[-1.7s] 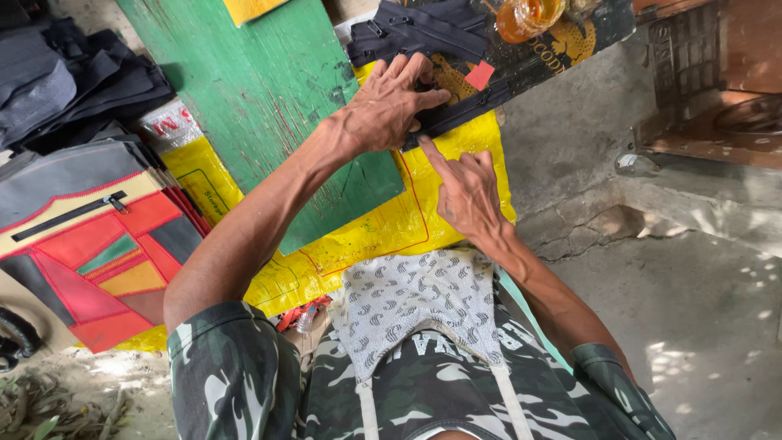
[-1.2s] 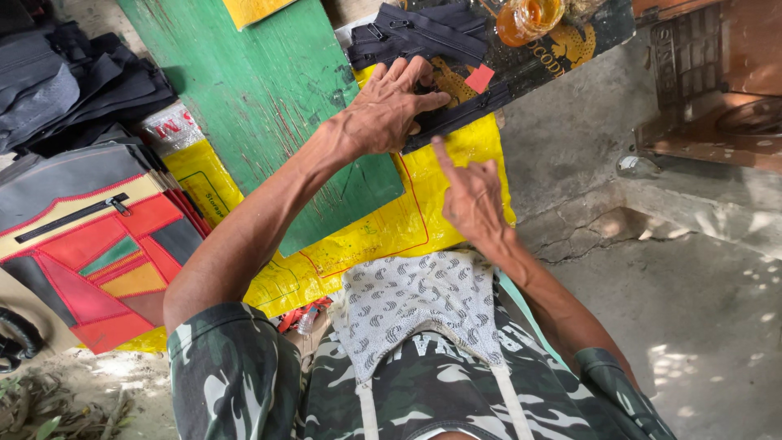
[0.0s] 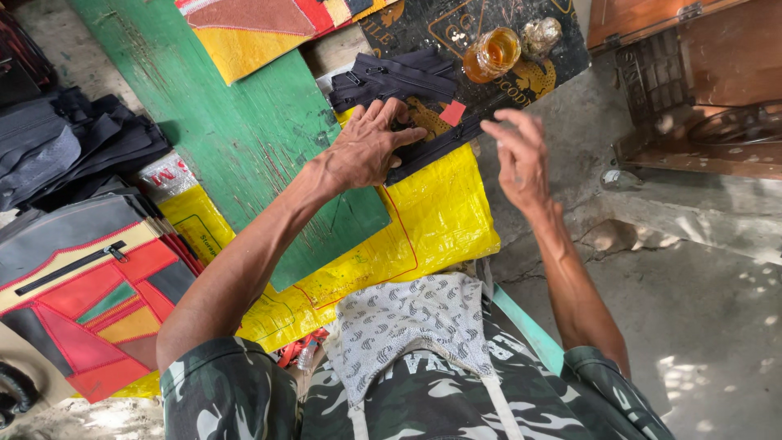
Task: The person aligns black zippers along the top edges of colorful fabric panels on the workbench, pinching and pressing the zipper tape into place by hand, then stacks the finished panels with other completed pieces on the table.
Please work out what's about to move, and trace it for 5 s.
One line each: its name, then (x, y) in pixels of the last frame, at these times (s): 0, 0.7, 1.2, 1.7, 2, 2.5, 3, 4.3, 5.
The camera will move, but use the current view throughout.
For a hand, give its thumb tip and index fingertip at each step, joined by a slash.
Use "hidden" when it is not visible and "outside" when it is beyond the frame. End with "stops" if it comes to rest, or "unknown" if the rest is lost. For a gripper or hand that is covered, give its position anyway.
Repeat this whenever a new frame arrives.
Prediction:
left hand: (396, 167)/(425, 132) (395, 169)/(424, 133) (395, 168)/(422, 132) (390, 159)/(429, 139) (385, 155)/(430, 143) (386, 156)/(430, 142) (388, 156)/(433, 141) (386, 163)/(415, 143) (401, 177)/(400, 164)
right hand: (507, 136)/(489, 124) (503, 150)/(486, 125) (503, 162)/(480, 128) (548, 108)/(525, 102) (543, 70)/(515, 63) (543, 70)/(516, 70) (499, 146)/(484, 132) (505, 166)/(502, 143) (432, 166)/(404, 114)

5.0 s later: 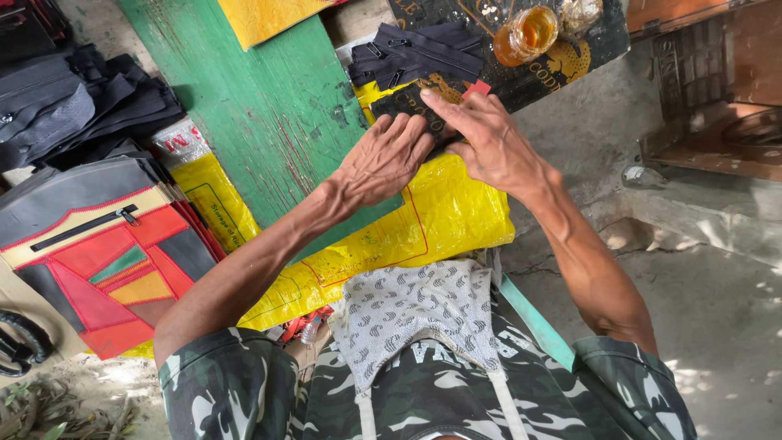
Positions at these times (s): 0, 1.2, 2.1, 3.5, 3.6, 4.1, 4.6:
black zipper: (447, 132) (462, 125) stops
left hand: (417, 158)/(417, 145) (415, 152)/(419, 143) (411, 156)/(456, 133) (412, 160)/(450, 142) stops
right hand: (449, 149)/(426, 91) (488, 119)/(534, 73) (503, 113)/(546, 68) (549, 68)/(544, 20) (557, 71)/(535, 36) (572, 67)/(550, 41) (559, 96)/(536, 74)

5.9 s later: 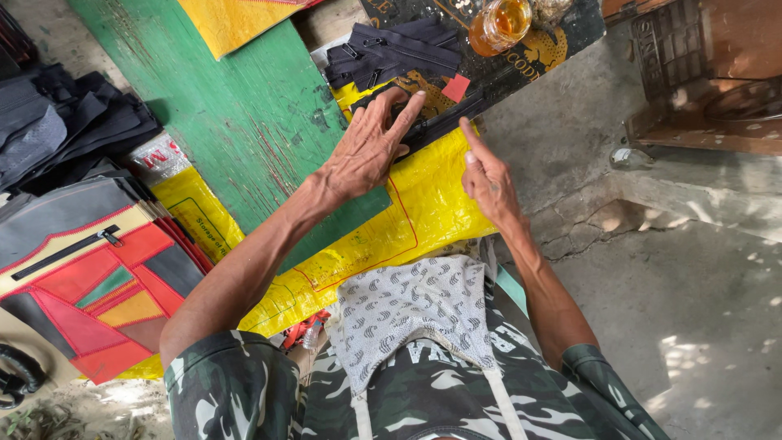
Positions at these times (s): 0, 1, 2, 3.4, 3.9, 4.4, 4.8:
left hand: (406, 151)/(421, 95) (393, 146)/(405, 73) (392, 145)/(408, 76) stops
right hand: (469, 153)/(465, 122) (432, 182)/(422, 146) (430, 192)/(405, 157) (550, 61)/(530, 43) (563, 43)/(536, 43) (500, 129)/(481, 104) (505, 135)/(486, 104)

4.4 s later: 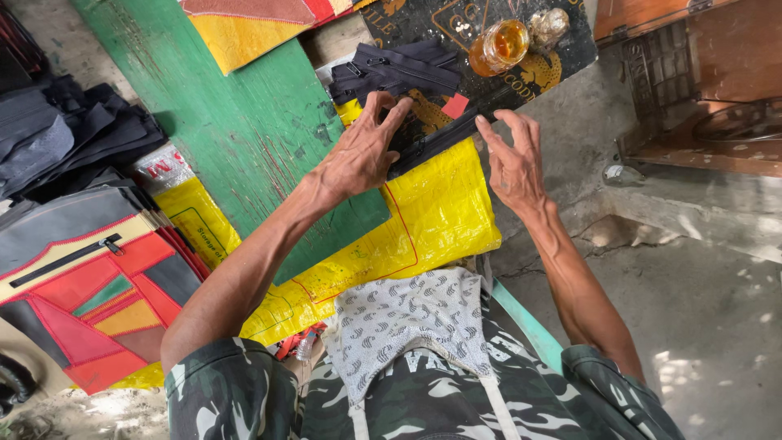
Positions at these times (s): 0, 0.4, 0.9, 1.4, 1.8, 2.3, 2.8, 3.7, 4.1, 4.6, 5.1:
black zipper: (433, 145) (433, 145) (433, 145) (433, 145) (433, 145) (433, 145) (412, 159) (409, 159) outside outside hidden
left hand: (391, 160)/(408, 99) (392, 159)/(408, 99) (388, 160)/(406, 96) (388, 162)/(406, 96) (390, 160)/(407, 93) (392, 160)/(408, 92) (393, 158)/(397, 81) (378, 141)/(346, 61) (314, 132)/(266, 83) (327, 146)/(289, 102) (326, 141)/(293, 100)
right hand: (497, 146)/(479, 122) (501, 151)/(484, 122) (480, 173)/(454, 142) (438, 199)/(407, 172) (430, 202)/(405, 185) (442, 174)/(427, 153) (431, 148)/(395, 124) (428, 134)/(405, 82) outside outside unknown

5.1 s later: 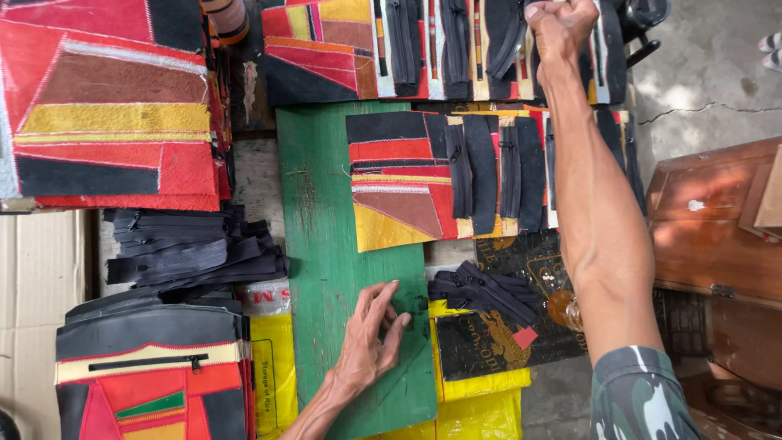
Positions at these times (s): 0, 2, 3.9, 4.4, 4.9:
black zipper: (497, 292) (497, 292) (497, 292) (513, 297) (526, 315)
left hand: (404, 319)/(396, 281) (421, 318)/(410, 276) (494, 197)/(498, 187) (496, 296)/(504, 291) (509, 327)/(514, 309)

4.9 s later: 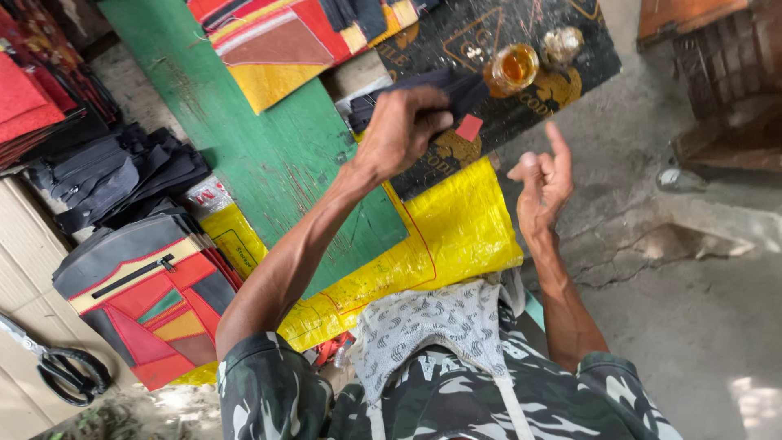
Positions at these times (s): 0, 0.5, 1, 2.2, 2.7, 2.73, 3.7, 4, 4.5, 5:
black zipper: (450, 100) (483, 144) (482, 144) (456, 161) stops
left hand: (443, 124)/(444, 104) (465, 154)/(460, 153) (460, 160)/(458, 150) (421, 185)/(412, 162) (424, 187)/(410, 169) (424, 187)/(409, 170) (415, 180)/(421, 145) stops
right hand: (524, 159)/(546, 130) (506, 171)/(537, 136) (504, 166)/(518, 133) (457, 170)/(515, 129) (437, 181)/(504, 130) (435, 183)/(501, 130) (517, 145)/(540, 104) (558, 92)/(526, 70) (563, 93)/(533, 69) (562, 120)/(532, 114)

